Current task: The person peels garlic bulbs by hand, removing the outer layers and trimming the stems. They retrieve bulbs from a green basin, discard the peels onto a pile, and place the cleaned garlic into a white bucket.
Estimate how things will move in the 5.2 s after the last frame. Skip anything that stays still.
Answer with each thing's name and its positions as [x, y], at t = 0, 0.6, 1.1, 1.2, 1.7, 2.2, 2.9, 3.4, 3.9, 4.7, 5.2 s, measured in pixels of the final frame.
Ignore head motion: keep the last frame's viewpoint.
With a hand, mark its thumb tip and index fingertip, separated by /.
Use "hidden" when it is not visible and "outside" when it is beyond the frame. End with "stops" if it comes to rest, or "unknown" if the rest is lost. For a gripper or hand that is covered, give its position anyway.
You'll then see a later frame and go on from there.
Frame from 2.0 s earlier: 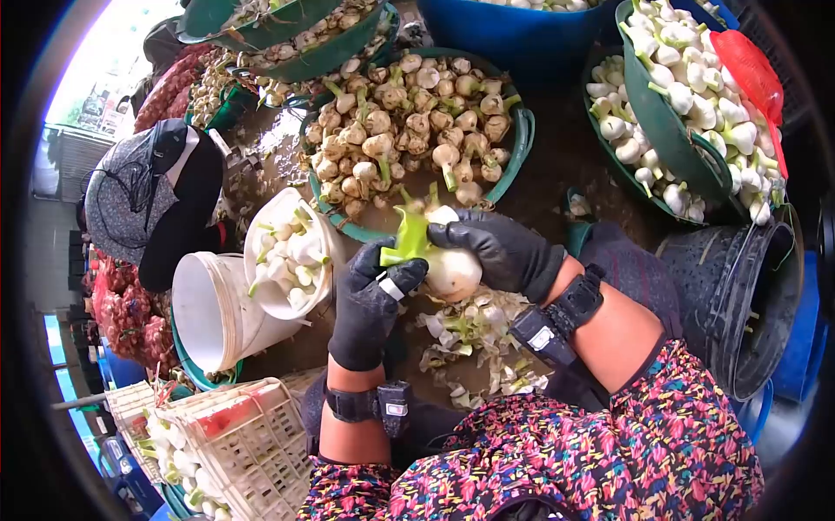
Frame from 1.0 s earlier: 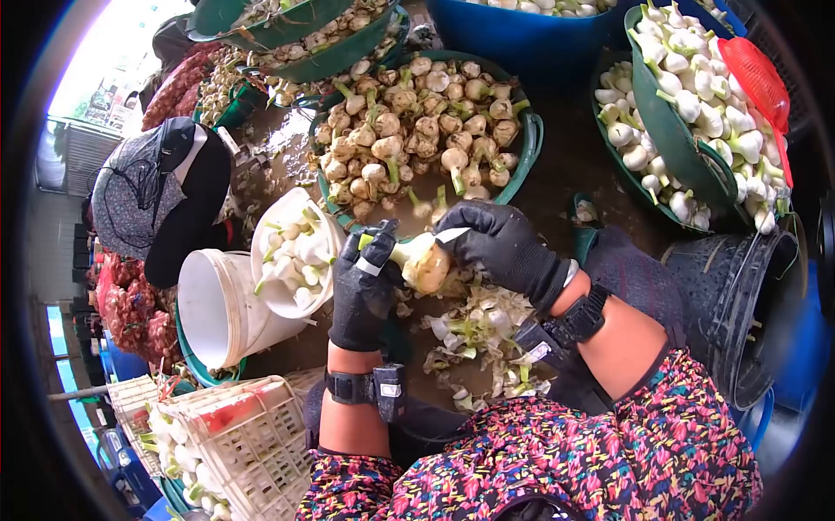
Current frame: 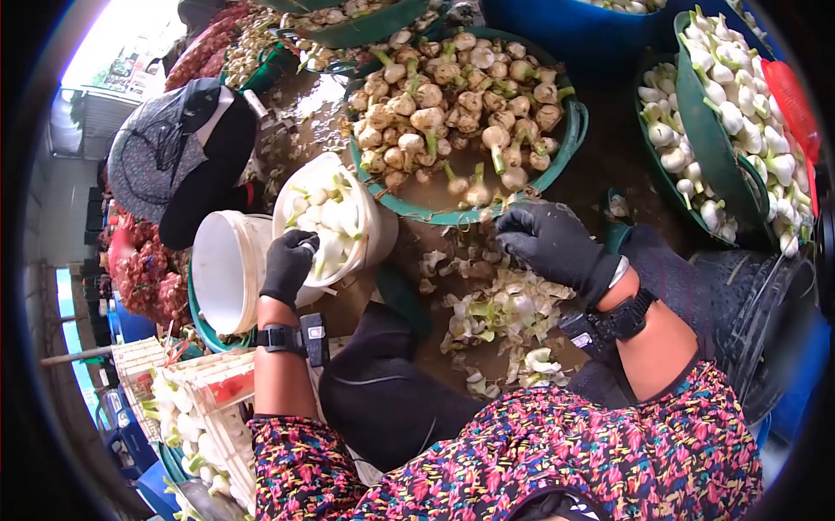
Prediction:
garlic bulb with green stem: [457, 185] [457, 185] [509, 191] [501, 205] [509, 208] [511, 229] [478, 230] [491, 233] [339, 256] hidden hidden
garlic bulb with green stem: [478, 194] [478, 194] [478, 194] [478, 194] [478, 194] [478, 194] [478, 194] [478, 194] [478, 194] [479, 186] [497, 213]
left hand: [312, 234]/[313, 232] [466, 178]/[461, 182] [488, 206]/[491, 192] [485, 214]/[485, 202] [475, 223]/[479, 213] [470, 225]/[479, 212] [453, 220]/[456, 215] [454, 229]/[455, 217] [414, 253]/[418, 240] [476, 176]/[477, 169] [463, 199]/[473, 192]
right hand: [505, 242]/[506, 234] [547, 165]/[547, 162] [515, 214]/[512, 162] [510, 231]/[502, 176] [509, 227]/[500, 177] [529, 195]/[499, 214] [515, 232]/[499, 221] [495, 262]/[484, 210] [522, 208]/[525, 207] [549, 177]/[550, 158] [492, 240]/[490, 181]

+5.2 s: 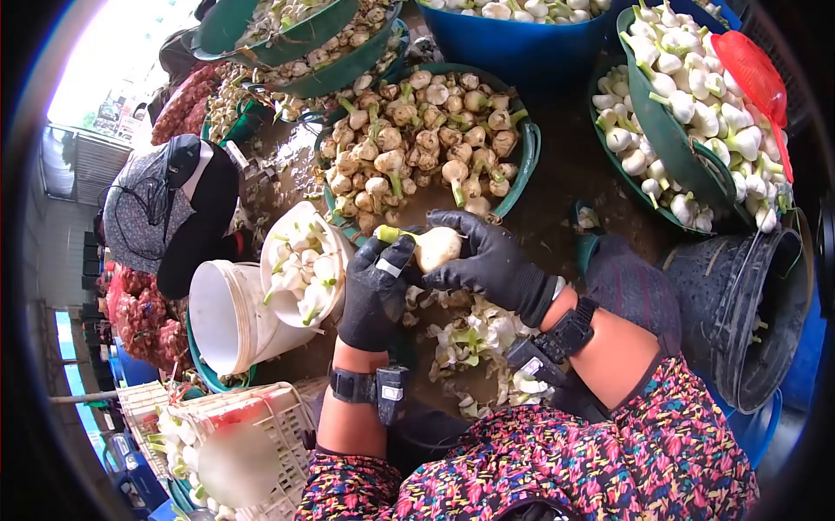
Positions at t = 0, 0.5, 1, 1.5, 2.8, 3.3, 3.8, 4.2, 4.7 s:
garlic bulb with green stem: [436, 247] [443, 235] [446, 273] [416, 261] [414, 250] [420, 253] [330, 247] hidden hidden
left hand: [403, 240]/[415, 231] [408, 249]/[417, 236] [414, 252]/[412, 226] [395, 254]/[397, 239] [383, 247]/[384, 230] [410, 250]/[405, 243] [317, 257]/[309, 242] [427, 223]/[417, 211] [430, 198]/[436, 191]
right hand: [431, 273]/[429, 219] [443, 251]/[436, 213] [448, 244]/[429, 265] [451, 261]/[446, 250] [442, 258]/[442, 228] [448, 263]/[443, 247] [492, 290]/[484, 284] [485, 300]/[482, 296] [481, 246]/[478, 183]

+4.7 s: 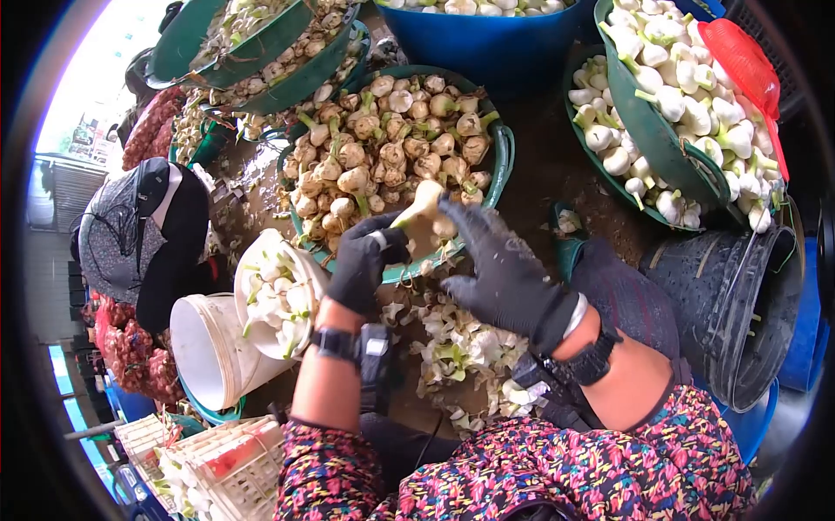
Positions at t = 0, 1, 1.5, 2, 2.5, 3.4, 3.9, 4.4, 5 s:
garlic bulb with green stem: [425, 199] [412, 285] [420, 344] [391, 322] [385, 291] hidden hidden hidden hidden
garlic bulb with green stem: [421, 244] [421, 244] [421, 244] [421, 244] [421, 244] [421, 244] [420, 203] [466, 509] hidden
left hand: [395, 229]/[402, 218] [374, 295]/[381, 286] [397, 305]/[394, 275] [364, 300]/[363, 279] [345, 292]/[360, 269] [407, 245]/[397, 229] [418, 213]/[415, 202] [366, 272]/[363, 261] [379, 289]/[387, 264]
right hand: [454, 282]/[446, 212] [411, 302]/[410, 242] [411, 328]/[392, 324] [421, 307]/[407, 284] [405, 314]/[414, 280] [464, 218]/[465, 211] [477, 215]/[477, 203] [444, 282]/[443, 230] [415, 321]/[407, 263]

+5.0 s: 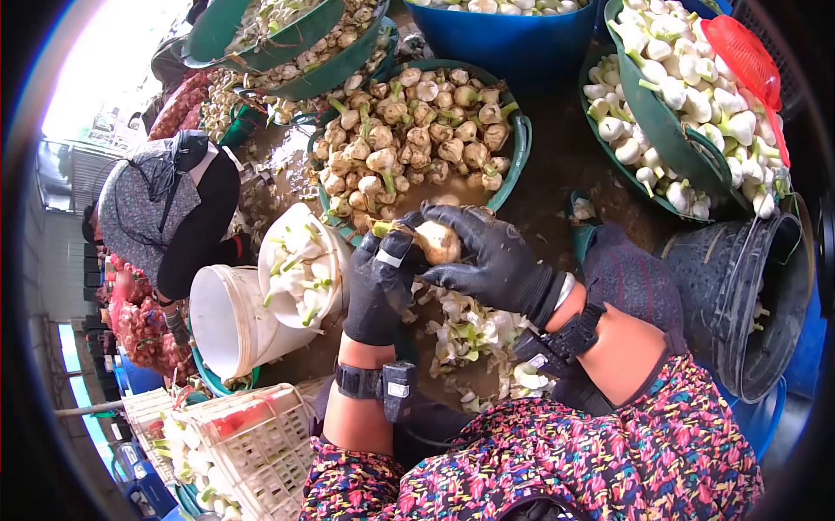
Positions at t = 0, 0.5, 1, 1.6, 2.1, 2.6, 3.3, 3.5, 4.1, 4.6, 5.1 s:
garlic bulb with green stem: [436, 242] [436, 230] [443, 225] [448, 264] [431, 264] [426, 292] [373, 256] [385, 246] [386, 228] [300, 274] hidden
left hand: [404, 236]/[412, 218] [399, 238]/[408, 231] [406, 235]/[413, 218] [419, 259]/[423, 245] [406, 262]/[408, 233] [398, 266]/[391, 223] [351, 250]/[359, 236] [362, 250]/[366, 232] [367, 253]/[377, 238] [294, 258]/[295, 247] [465, 213]/[445, 204]
right hand: [435, 266]/[431, 215] [437, 248]/[436, 203] [439, 246]/[440, 199] [455, 281]/[446, 254] [443, 244]/[425, 250] [442, 282]/[434, 283] [462, 317]/[444, 304] [454, 273]/[439, 251] [444, 225]/[437, 215] [465, 194]/[464, 188] [494, 162]/[495, 156]

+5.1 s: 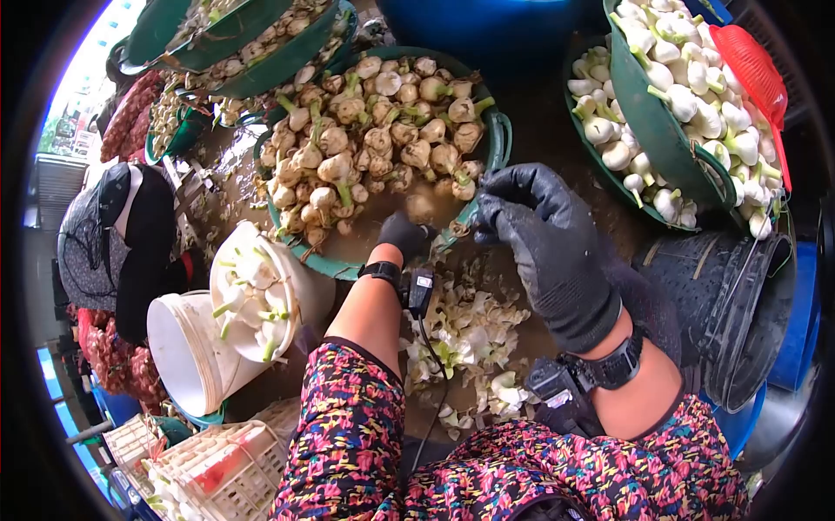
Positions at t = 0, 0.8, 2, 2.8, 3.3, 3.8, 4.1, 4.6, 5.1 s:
garlic bulb with green stem: [420, 206] [456, 218] [405, 251] [417, 273] [367, 265] [394, 272] [360, 252] [275, 292] hidden
left hand: [434, 228]/[410, 216] [442, 330]/[437, 302] [365, 314]/[380, 294] [373, 335]/[373, 285] [323, 308]/[325, 280] [370, 310]/[360, 284] [320, 297]/[317, 273] [265, 287]/[264, 278] [475, 183]/[457, 163]
right hand: [491, 200]/[490, 189] [461, 279]/[471, 229] [414, 309]/[398, 257] [428, 295]/[404, 314] [437, 388]/[425, 367] [424, 323]/[420, 305] [450, 368]/[436, 354] [439, 307]/[448, 293] [539, 182]/[537, 158]

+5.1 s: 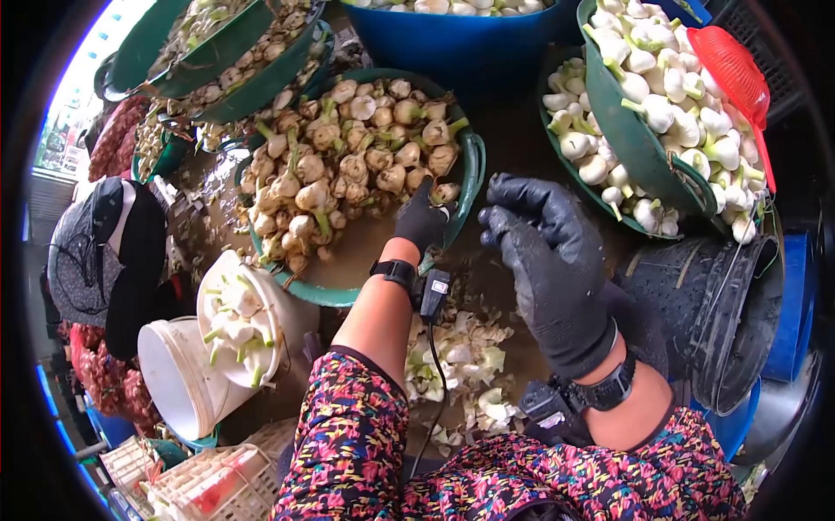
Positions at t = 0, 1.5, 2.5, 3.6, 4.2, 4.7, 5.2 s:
garlic bulb with green stem: [419, 180] [393, 280] [392, 317] [395, 287] [402, 363] [398, 329] [292, 297]
pale green garlic peel: hidden hidden hidden hidden [361, 335] [386, 303] [417, 347]
left hand: [450, 207]/[432, 187] [354, 332]/[358, 300] [345, 344]/[346, 317] [346, 333]/[348, 301] [375, 357]/[368, 324] [358, 368]/[353, 337] [270, 337]/[274, 312]
right hand: [500, 218]/[499, 192] [388, 342]/[381, 268] [394, 328]/[398, 314] [392, 362]/[393, 272] [399, 378]/[383, 395] [389, 344]/[365, 334] [424, 379]/[431, 352]

